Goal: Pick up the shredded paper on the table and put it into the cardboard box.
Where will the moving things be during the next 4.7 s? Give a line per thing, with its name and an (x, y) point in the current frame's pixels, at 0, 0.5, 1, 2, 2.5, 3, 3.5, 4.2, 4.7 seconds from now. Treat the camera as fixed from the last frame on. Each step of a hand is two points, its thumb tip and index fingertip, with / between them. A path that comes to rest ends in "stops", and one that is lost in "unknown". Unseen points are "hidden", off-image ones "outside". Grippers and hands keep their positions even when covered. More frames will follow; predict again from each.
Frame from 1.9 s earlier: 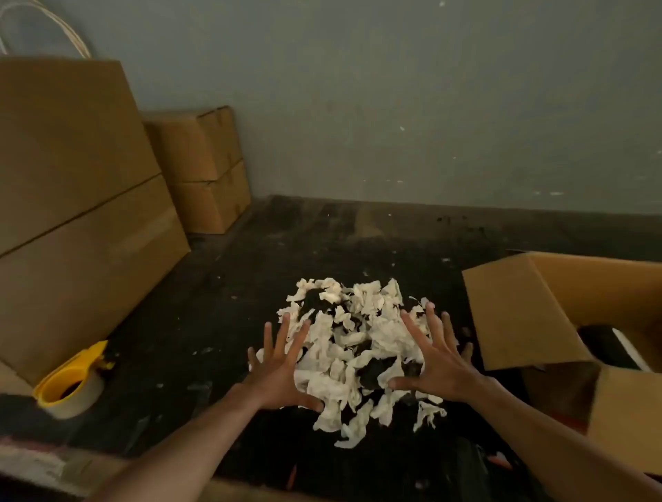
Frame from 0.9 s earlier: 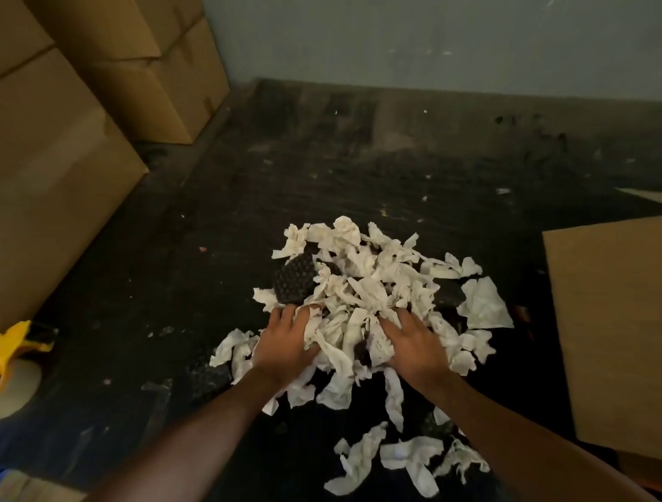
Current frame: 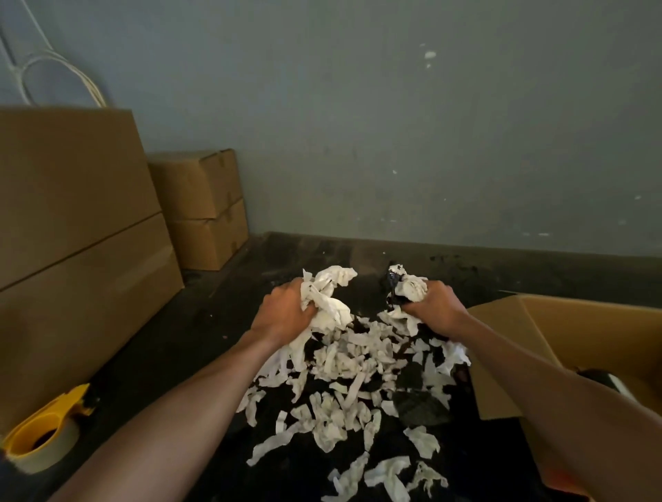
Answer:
bunch of shredded paper: (323, 300) (415, 274) (622, 305) (603, 397) (602, 394) (571, 409) (574, 381) (584, 401) (584, 401)
bunch of shredded paper: (410, 294) (535, 280) outside outside outside outside outside outside outside
left hand: (319, 301)/(309, 292) (419, 276)/(404, 264) (623, 300)/(602, 286) (616, 433)/(571, 397) (609, 433)/(594, 437) (581, 376)/(563, 375) (604, 436)/(580, 437) (605, 359)/(599, 347) (524, 337)/(504, 313)
right hand: (399, 306)/(405, 301) (513, 285)/(533, 287) outside outside/(644, 392) outside (631, 389)/(603, 372) outside outside/(652, 354) (578, 353)/(566, 321)

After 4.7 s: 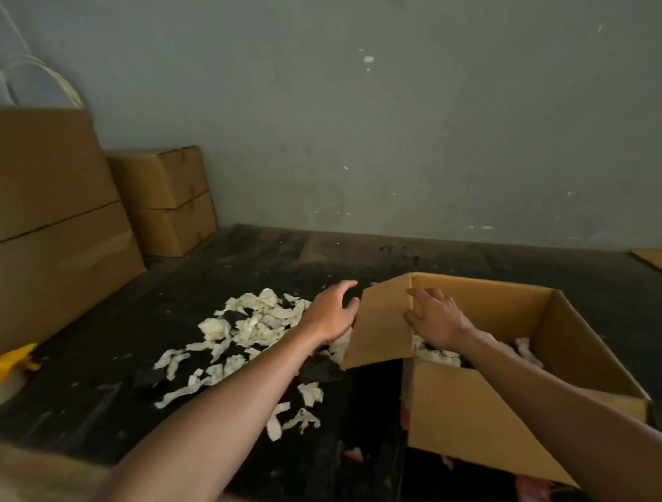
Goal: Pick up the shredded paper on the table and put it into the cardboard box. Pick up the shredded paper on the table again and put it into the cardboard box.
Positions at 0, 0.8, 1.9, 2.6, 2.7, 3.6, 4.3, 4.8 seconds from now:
bunch of shredded paper: hidden (229, 338) (231, 320) (245, 325) (243, 331) (219, 272) (253, 276) (374, 272)
bunch of shredded paper: hidden (271, 328) (264, 311) (270, 320) (270, 325) (280, 261) (376, 253) (500, 264)
left hand: (358, 296)/(355, 279) (194, 449)/(150, 409) (219, 337)/(212, 324) (242, 350)/(248, 332) (241, 352)/(246, 339) (225, 279)/(218, 284) (259, 283)/(254, 287) (381, 281)/(371, 288)
right hand: (404, 310)/(408, 287) (281, 443)/(319, 390) (277, 325)/(291, 321) (264, 349)/(270, 329) (267, 351)/(270, 331) (285, 280)/(290, 278) (379, 268)/(389, 270) (490, 284)/(499, 294)

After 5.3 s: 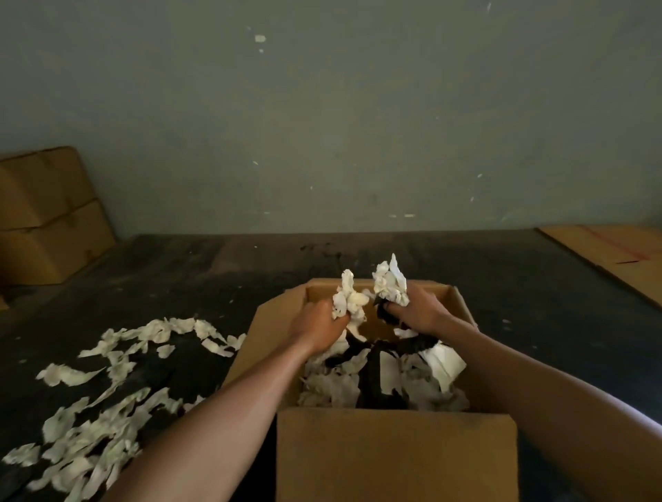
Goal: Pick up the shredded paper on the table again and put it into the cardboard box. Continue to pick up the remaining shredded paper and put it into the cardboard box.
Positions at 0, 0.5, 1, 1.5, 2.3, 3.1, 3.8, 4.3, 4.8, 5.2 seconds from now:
bunch of shredded paper: (349, 302) (346, 354) (347, 375) (345, 387) (338, 389) (338, 387) (337, 392) (309, 377) stops
bunch of shredded paper: (391, 285) (413, 350) (414, 362) (422, 371) (423, 377) (430, 389) (430, 393) (416, 361) (416, 361) hidden
left hand: (351, 311)/(347, 309) (364, 334)/(345, 312) (364, 354)/(356, 336) (343, 401)/(337, 403) (363, 370)/(351, 349) (349, 362)/(343, 353) (357, 374)/(362, 373) (241, 359)/(239, 325) outside outside
right hand: (385, 305)/(386, 300) (390, 314)/(391, 301) (397, 337)/(391, 337) (423, 391)/(407, 379) (405, 378)/(393, 342) (426, 365)/(424, 363) (411, 368)/(406, 370) (288, 360)/(299, 324) outside outside/(194, 457)

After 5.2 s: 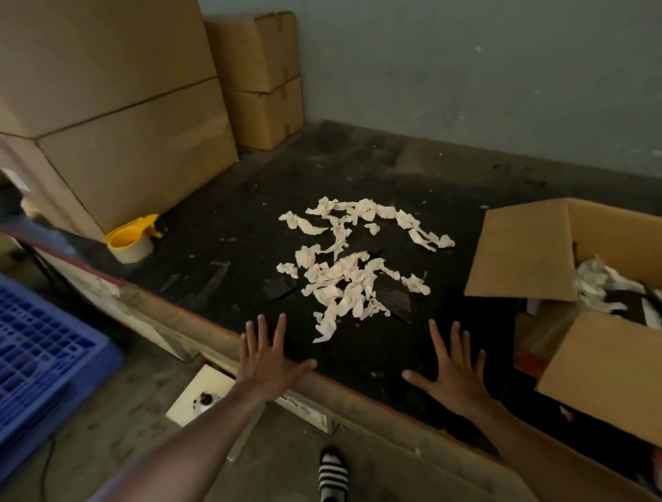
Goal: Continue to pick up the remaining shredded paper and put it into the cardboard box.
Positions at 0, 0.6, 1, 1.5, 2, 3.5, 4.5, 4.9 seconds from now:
bunch of shredded paper: (336, 282) (305, 268) (311, 264) (330, 227) (316, 226) (313, 209) (414, 188) (631, 173)
bunch of shredded paper: (378, 212) (378, 212) (378, 212) (365, 209) (344, 211) (390, 204) outside outside
left hand: (318, 357)/(280, 310) (291, 278)/(295, 257) (288, 228)/(277, 213) (335, 186)/(338, 193) (319, 212)/(326, 193) (311, 213)/(308, 219) (415, 191)/(409, 203) (634, 171)/(613, 194)
right hand: (402, 370)/(437, 319) (326, 266)/(337, 234) (422, 221)/(447, 219) (370, 195)/(372, 197) (335, 214)/(336, 202) (382, 200)/(381, 210) outside outside

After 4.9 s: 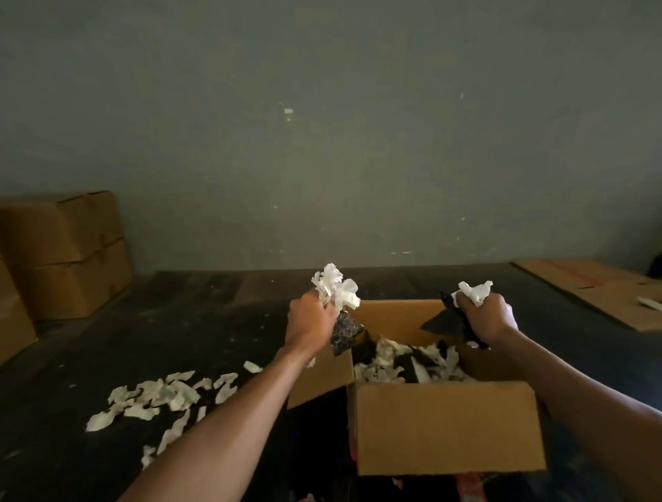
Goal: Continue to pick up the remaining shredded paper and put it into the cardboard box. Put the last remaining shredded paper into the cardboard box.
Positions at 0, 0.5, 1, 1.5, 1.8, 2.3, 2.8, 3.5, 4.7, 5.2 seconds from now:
bunch of shredded paper: (334, 292) (394, 317) (391, 356) (393, 359) (386, 369) (386, 365) (380, 366) stops
bunch of shredded paper: (471, 298) (441, 327) (438, 355) (437, 362) (441, 364) stops
bunch of shredded paper: hidden hidden hidden hidden hidden hidden (223, 385) (223, 385) (223, 385) (193, 400)
left hand: (333, 291)/(333, 306) (411, 326)/(394, 324) (414, 362)/(392, 353) (409, 369)/(393, 363) (402, 400)/(394, 404) (411, 403)/(407, 412) (380, 321)/(378, 315) (175, 491)/(154, 460) (115, 405)/(88, 395) (170, 447)/(162, 391)
right hand: (458, 294)/(467, 310) (433, 329)/(434, 330) (422, 346)/(425, 336) (437, 356)/(426, 345) (458, 392)/(443, 388) (460, 399)/(450, 405) (402, 333)/(394, 319) (258, 465)/(251, 427) (237, 350)/(255, 339) (167, 404)/(171, 363)

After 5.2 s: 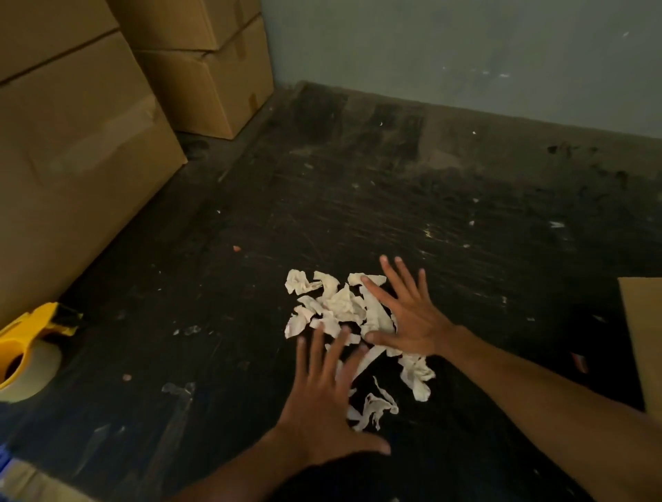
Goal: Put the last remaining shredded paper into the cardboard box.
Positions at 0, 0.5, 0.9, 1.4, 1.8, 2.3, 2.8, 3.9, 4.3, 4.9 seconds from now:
bunch of shredded paper: (316, 305) (319, 346) (311, 315) (348, 351) (354, 344) (398, 342) (412, 358) outside outside outside
bunch of shredded paper: (388, 331) (389, 338) (401, 362) (396, 399) (398, 400) (479, 381) (602, 444) hidden outside outside
left hand: (395, 445)/(368, 336) (357, 376)/(346, 357) (340, 351)/(342, 283) (353, 346)/(356, 341) (354, 327)/(343, 341) (414, 337)/(414, 321) (437, 346)/(423, 348) outside outside outside
right hand: (362, 338)/(364, 275) (355, 314)/(345, 297) (394, 356)/(368, 330) (388, 406)/(383, 383) (388, 407)/(390, 382) (474, 386)/(475, 375) (602, 453)/(601, 464) unknown

